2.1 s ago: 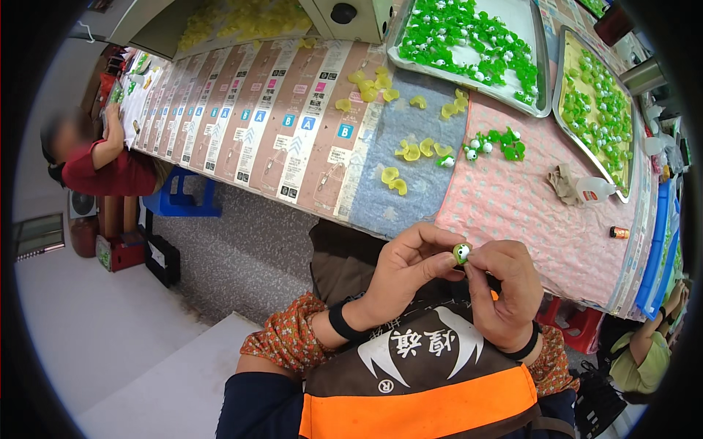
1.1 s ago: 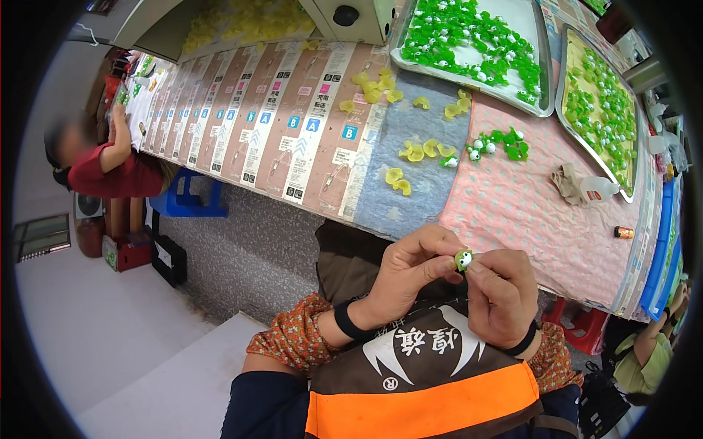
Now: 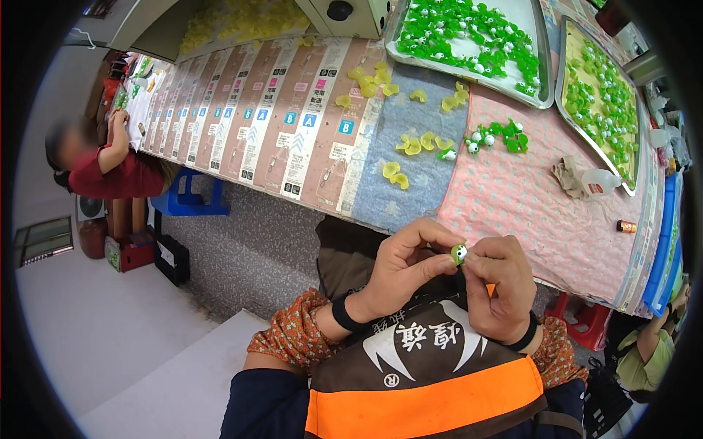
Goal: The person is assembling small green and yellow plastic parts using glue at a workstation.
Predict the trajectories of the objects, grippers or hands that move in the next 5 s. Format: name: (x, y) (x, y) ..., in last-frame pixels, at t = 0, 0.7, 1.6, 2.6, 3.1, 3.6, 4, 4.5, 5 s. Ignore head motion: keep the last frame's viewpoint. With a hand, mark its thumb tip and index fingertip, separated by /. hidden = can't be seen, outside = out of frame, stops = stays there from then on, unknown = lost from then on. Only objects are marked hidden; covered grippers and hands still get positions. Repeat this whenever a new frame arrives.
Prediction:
green and white toy figure with yellow shell: (458, 255) (452, 243) (457, 247) (452, 258) (453, 258) (451, 258) (447, 256) (444, 254) (448, 246)
left hand: (450, 263)/(455, 243) (454, 250)/(460, 231) (445, 246)/(443, 237) (441, 248)/(437, 246) (442, 247)/(437, 246) (441, 245)/(437, 244) (436, 246)/(440, 237) (432, 240)/(439, 237) (439, 253)/(445, 228)
right hand: (469, 263)/(475, 261) (470, 253)/(470, 242) (459, 258)/(467, 249) (457, 268)/(465, 262) (457, 267)/(467, 262) (457, 268)/(465, 262) (456, 266)/(461, 258) (452, 268)/(459, 256) (461, 256)/(466, 253)

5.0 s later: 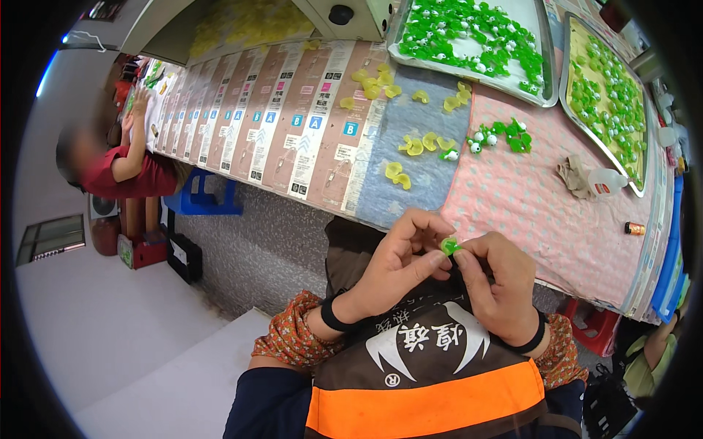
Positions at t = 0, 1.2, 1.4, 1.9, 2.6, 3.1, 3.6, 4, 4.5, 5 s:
green and white toy figure with yellow shell: (449, 246) (457, 246) (456, 246) (468, 247) (637, 178) hidden hidden hidden hidden hidden
small white glue bottle: (606, 181) (606, 181) (606, 181) (606, 181) (606, 181) (605, 183) (601, 221) (563, 235) (529, 228) (515, 229)
yellow plastic shell piece: (446, 144) (446, 144) (446, 144) (446, 144) (446, 144) (446, 144) (458, 153) (469, 161) (478, 227) (473, 235)
left hand: (441, 253)/(447, 228) (450, 262)/(454, 232) (450, 260)/(456, 234) (459, 256)/(461, 236) (436, 221)/(447, 216) (419, 151)/(427, 137) (439, 144)/(445, 134) (461, 159)/(459, 149) (474, 230)/(474, 222) (464, 237)/(470, 228)
right hand: (462, 257)/(467, 253) (466, 256)/(469, 251) (466, 257)/(468, 253) (483, 256)/(486, 255) (643, 178)/(645, 181) (605, 198)/(609, 170) (590, 226)/(596, 206) (540, 243)/(551, 217) (492, 233)/(513, 211) (488, 225)/(503, 210)

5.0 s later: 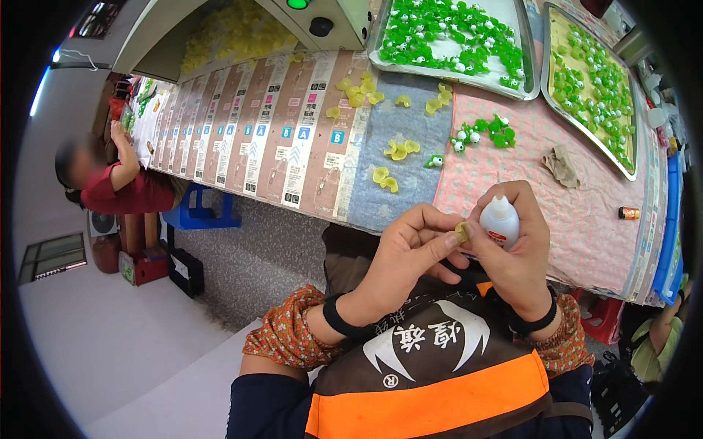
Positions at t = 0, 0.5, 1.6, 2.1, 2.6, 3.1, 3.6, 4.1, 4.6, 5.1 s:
small white glue bottle: (500, 222) (491, 233) (494, 284) (489, 281) (493, 275) (498, 279) (494, 276) (498, 282) (482, 278) (481, 277)
yellow plastic shell piece: (461, 232) (461, 245) (438, 234) (441, 236) (441, 235) (436, 230) (436, 231) (429, 226) stops
left hand: (452, 234)/(459, 225) (447, 237)/(457, 227) (422, 231)/(444, 214) (424, 233)/(447, 220) (423, 233)/(445, 221) (426, 236)/(436, 217) (428, 240)/(435, 218) (413, 232)/(430, 211) stops
right hand: (476, 221)/(489, 204) (475, 241)/(480, 216) (477, 293)/(490, 264) (474, 287)/(488, 259) (476, 282)/(491, 255) (481, 286)/(496, 259) (476, 283)/(490, 257) (480, 291)/(501, 261) (464, 289)/(479, 261) (464, 285)/(479, 256)

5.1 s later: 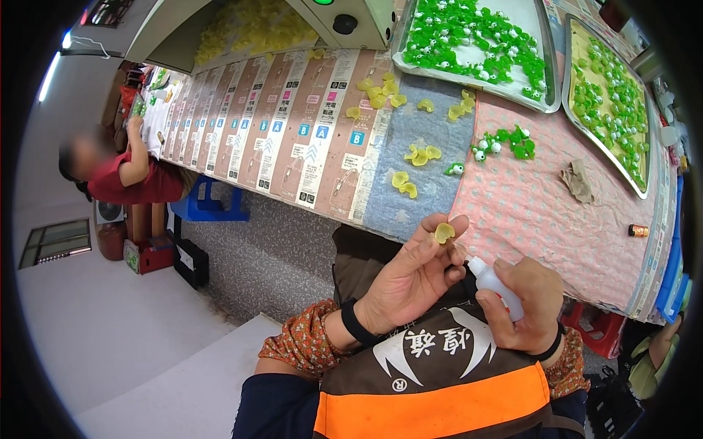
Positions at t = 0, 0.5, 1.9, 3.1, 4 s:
small white glue bottle: (495, 289) (491, 285) (583, 188) (576, 189) (576, 189)
yellow plastic shell piece: (444, 233) (446, 231) (448, 229) (423, 230) (428, 231)
green and white plastic figure: (480, 153) (480, 153) (480, 153) (479, 181) (499, 191)
left hand: (427, 238)/(443, 217) (433, 238)/(438, 219) (429, 232)/(438, 218) (405, 234)/(416, 219) (412, 234)/(423, 222)
right hand: (478, 295)/(496, 269) (475, 290)/(493, 264) (592, 204)/(604, 174) (497, 188)/(488, 172) (523, 186)/(517, 167)

